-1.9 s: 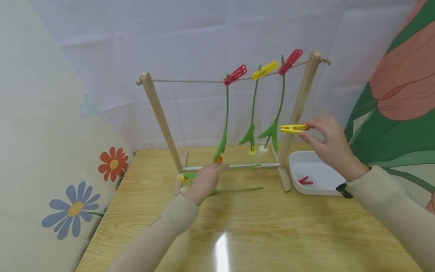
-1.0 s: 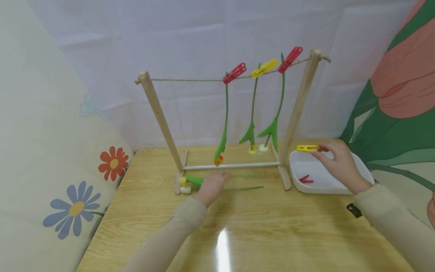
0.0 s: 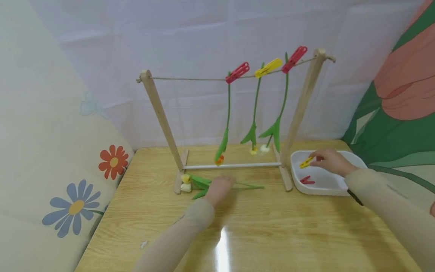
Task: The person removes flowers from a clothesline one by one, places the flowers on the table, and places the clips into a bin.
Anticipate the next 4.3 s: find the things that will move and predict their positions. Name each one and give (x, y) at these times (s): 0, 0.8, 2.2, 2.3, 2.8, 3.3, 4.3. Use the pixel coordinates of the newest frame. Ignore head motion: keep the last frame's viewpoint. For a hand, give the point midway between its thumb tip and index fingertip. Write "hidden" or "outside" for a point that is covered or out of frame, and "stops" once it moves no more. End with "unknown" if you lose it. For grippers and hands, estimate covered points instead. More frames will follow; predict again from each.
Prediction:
yellow clothespin: (307, 162) (302, 170) stops
left hand: (231, 185) (230, 184) (223, 177) (221, 175) (218, 167) (214, 153) (222, 130)
right hand: (314, 162) (308, 169) (310, 159) (312, 157) (316, 152) (314, 146) (292, 120)

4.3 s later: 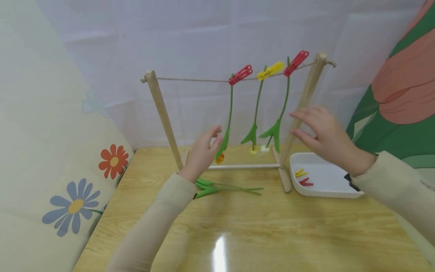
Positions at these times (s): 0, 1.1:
left hand: (224, 131) (235, 118)
right hand: (294, 122) (259, 78)

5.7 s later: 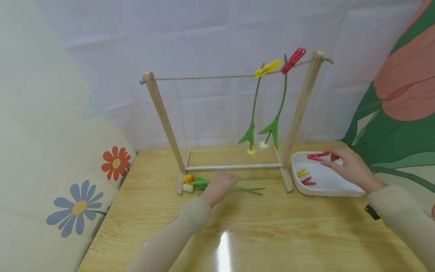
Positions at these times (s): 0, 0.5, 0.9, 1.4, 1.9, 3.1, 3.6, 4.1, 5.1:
orange tulip: (215, 182) (214, 183) (214, 183) (214, 183) (214, 182) (212, 182) (205, 183) stops
red clothespin: (318, 156) (320, 159) (317, 161) (316, 162) (317, 166) (320, 178) stops
left hand: (238, 182) (238, 185) (238, 187) (238, 190) (239, 195) (238, 191) (235, 179) (237, 168) (242, 148)
right hand: (327, 159) (328, 161) (326, 164) (323, 165) (323, 169) (328, 174) (323, 162) (323, 151) (313, 132)

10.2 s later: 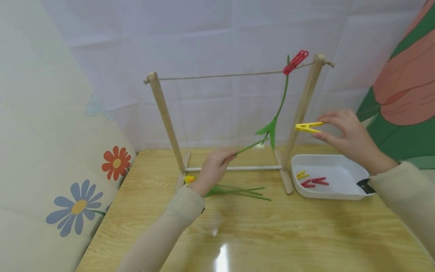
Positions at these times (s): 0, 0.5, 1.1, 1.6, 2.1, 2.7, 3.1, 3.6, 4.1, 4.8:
pale yellow tulip: (227, 157) (224, 168) (223, 176) (223, 182) (222, 185) (221, 188) (220, 189) (220, 192) (221, 201) (221, 201)
yellow clothespin: (309, 127) (310, 142) (312, 153) (317, 158) (316, 159) (310, 159) (313, 165) (314, 172) stops
left hand: (239, 156) (239, 166) (236, 174) (237, 182) (240, 189) (240, 196) (242, 199) (240, 201) (239, 198) (239, 181)
right hand: (317, 130) (319, 144) (323, 154) (326, 159) (324, 160) (319, 160) (321, 166) (326, 175) (324, 169) (318, 158)

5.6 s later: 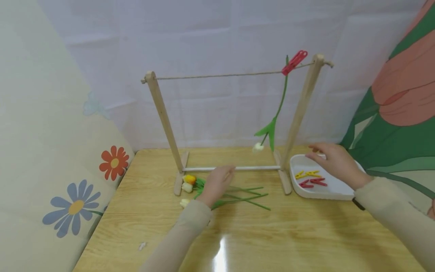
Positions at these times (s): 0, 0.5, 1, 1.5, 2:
left hand: (237, 172) (239, 164) (244, 156) (248, 149) unknown
right hand: (311, 151) (311, 146) (313, 139) (309, 124) unknown

